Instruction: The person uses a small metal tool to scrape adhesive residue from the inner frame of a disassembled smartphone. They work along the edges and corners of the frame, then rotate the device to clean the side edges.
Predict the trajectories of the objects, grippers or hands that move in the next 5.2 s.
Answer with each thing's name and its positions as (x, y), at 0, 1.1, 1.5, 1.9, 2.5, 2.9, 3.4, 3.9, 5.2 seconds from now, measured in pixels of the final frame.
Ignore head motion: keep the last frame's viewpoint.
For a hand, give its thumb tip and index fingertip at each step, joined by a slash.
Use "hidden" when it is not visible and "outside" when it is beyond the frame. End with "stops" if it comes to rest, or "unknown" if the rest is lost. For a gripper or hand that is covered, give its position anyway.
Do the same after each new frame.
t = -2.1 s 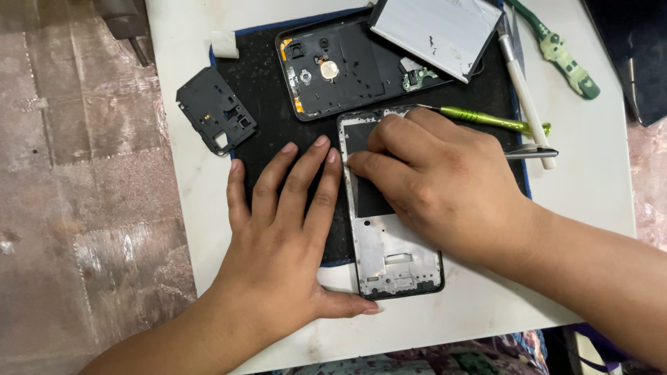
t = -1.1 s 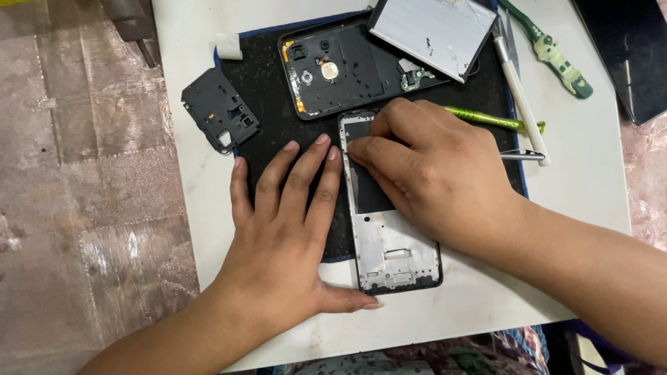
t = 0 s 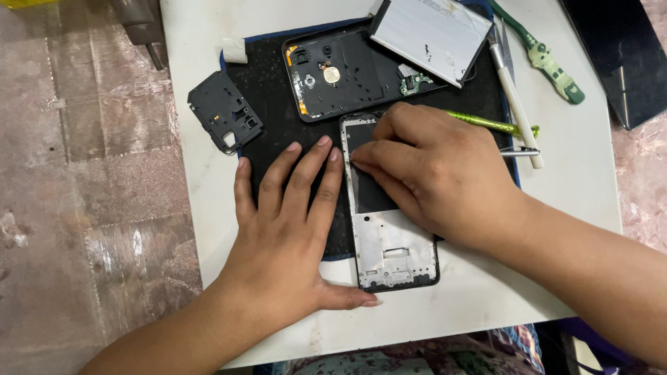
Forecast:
silver utility knife: (510, 152) (510, 162) (525, 137) (512, 165) (503, 160) (498, 156) (501, 157) (498, 155) (498, 151)
right hand: (368, 170)/(363, 159) (375, 194)/(360, 180) (379, 169)/(365, 154) (369, 183)/(364, 169) (362, 184)/(359, 168) (364, 184)/(358, 169) (363, 181)/(362, 164) (364, 182)/(360, 167) (367, 189)/(358, 176)

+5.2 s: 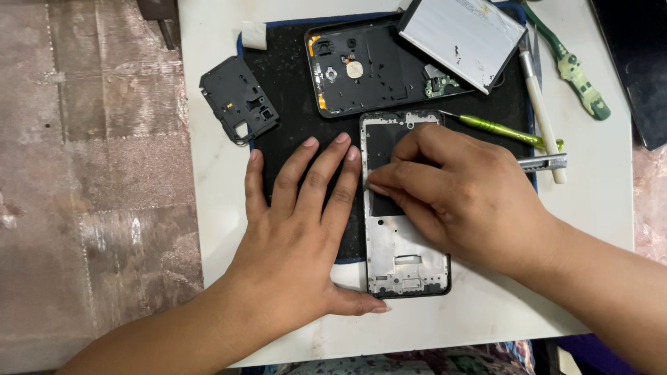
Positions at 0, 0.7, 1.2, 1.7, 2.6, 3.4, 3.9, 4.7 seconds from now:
right hand: (388, 194)/(380, 179) (389, 196)/(381, 180) (387, 196)/(382, 182) (390, 199)/(377, 182) (389, 202)/(381, 187) (389, 206)/(378, 191) (389, 214)/(380, 199) (388, 216)/(381, 200)

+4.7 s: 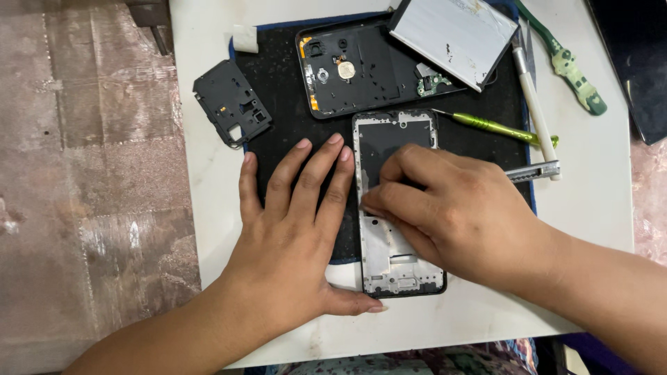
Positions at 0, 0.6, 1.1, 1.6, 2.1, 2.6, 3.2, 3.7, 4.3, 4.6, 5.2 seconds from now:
smartphone inner frame: (399, 204) (398, 202) (396, 203) (395, 204) (396, 203) (396, 188) (395, 181) (397, 175) stops
silver utility knife: (520, 174) (519, 171) (523, 168) (526, 177) (572, 160) (609, 185) (558, 157) (533, 158) (535, 171) (538, 174) (540, 182)
black phone back cover: (381, 64) (381, 64) (381, 64) (381, 64) (381, 64) (388, 47) (391, 33) (395, 29) (405, 22) stops
silver phone battery: (454, 36) (454, 36) (454, 36) (454, 36) (454, 36) (462, 33) (472, 31) (477, 26) (491, 17) stops
left hand: (376, 314)/(338, 158) (375, 312)/(336, 157) (375, 311)/(338, 151) (372, 311)/(336, 152) (374, 309)/(337, 155) (380, 294)/(333, 156) (378, 290)/(342, 128) (381, 281)/(343, 122) (382, 279)/(344, 128) stops
right hand: (381, 216)/(373, 200) (377, 214)/(375, 200) (382, 193)/(375, 169) (394, 218)/(365, 185) (409, 179)/(403, 161) (429, 158)/(438, 144) (404, 161)/(389, 147) (391, 172)/(370, 152) (393, 189)/(371, 171) (395, 171)/(376, 151) (397, 200)/(371, 168)

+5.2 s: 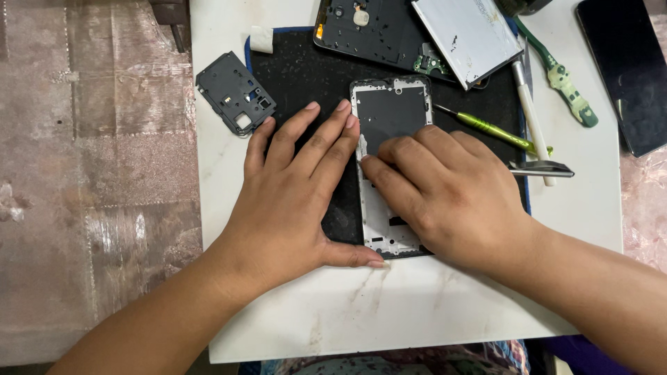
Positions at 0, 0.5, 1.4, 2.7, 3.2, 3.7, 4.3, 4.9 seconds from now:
smartphone inner frame: (396, 169) (396, 170) (397, 168) (358, 205) (345, 222) (320, 209) (334, 191) (335, 196)
silver utility knife: (527, 170) (528, 161) (453, 156) (570, 108) (514, 116) (439, 133) (535, 131) (510, 118)
left hand: (380, 274)/(345, 129) (380, 275)/(346, 128) (382, 274)/(345, 121) (332, 227)/(313, 47) (352, 230)/(346, 72) (328, 154)/(323, 66) (339, 129)/(345, 43) (340, 128)/(342, 42)
right hand: (395, 193)/(371, 161) (398, 174)/(373, 152) (444, 162)/(461, 153) (407, 262)/(362, 255) (384, 228)/(353, 242) (411, 160)/(434, 109) (382, 127)/(376, 112) (361, 108)/(361, 94)

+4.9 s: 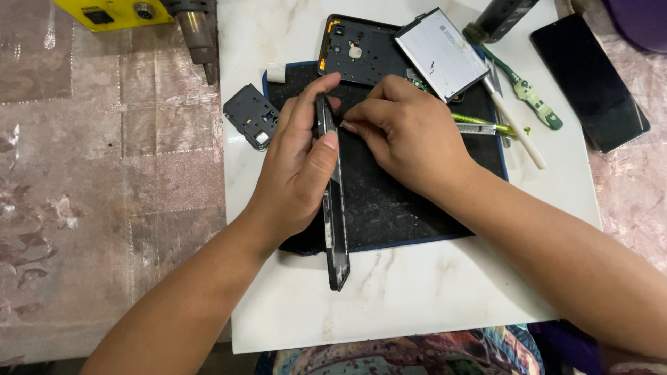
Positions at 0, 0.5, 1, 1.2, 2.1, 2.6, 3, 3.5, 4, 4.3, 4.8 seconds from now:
silver utility knife: (470, 128) (467, 125) (468, 127) (468, 126) (469, 159) (471, 157) (472, 155) (472, 159) (470, 148) (519, 211) (558, 265)
left hand: (333, 136)/(332, 77) (334, 136)/(334, 80) (334, 134)/(334, 82) (333, 135)/(334, 80) (332, 131)/(333, 84) (334, 134)/(336, 82) (334, 135)/(335, 87) stops
right hand: (352, 128)/(352, 118) (352, 130)/(352, 121) (353, 131)/(351, 122) (354, 134)/(351, 125) (357, 172)/(349, 165) (360, 171)/(351, 163) (360, 177)/(353, 170) (362, 177)/(353, 170) (358, 178)/(353, 170) (390, 289)/(388, 191) (449, 349)/(433, 285)

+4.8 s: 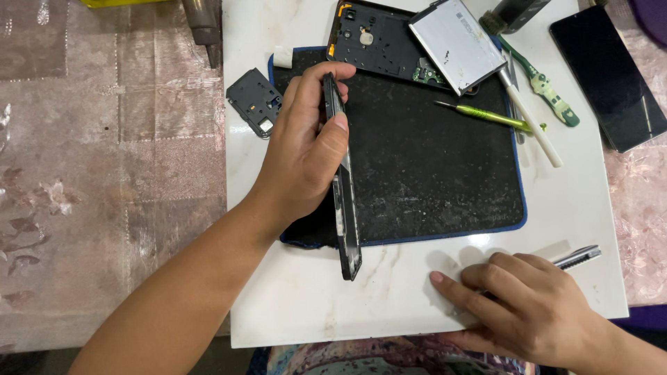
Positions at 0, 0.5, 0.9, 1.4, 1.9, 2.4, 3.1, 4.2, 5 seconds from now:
silver utility knife: (570, 259) (578, 261) (574, 250) (504, 167) (501, 153) stops
right hand: (456, 342)/(441, 278) (453, 344)/(442, 283) (458, 352)/(445, 280) (394, 174)/(374, 141) (375, 159)/(369, 147) (372, 160)/(367, 150) stops

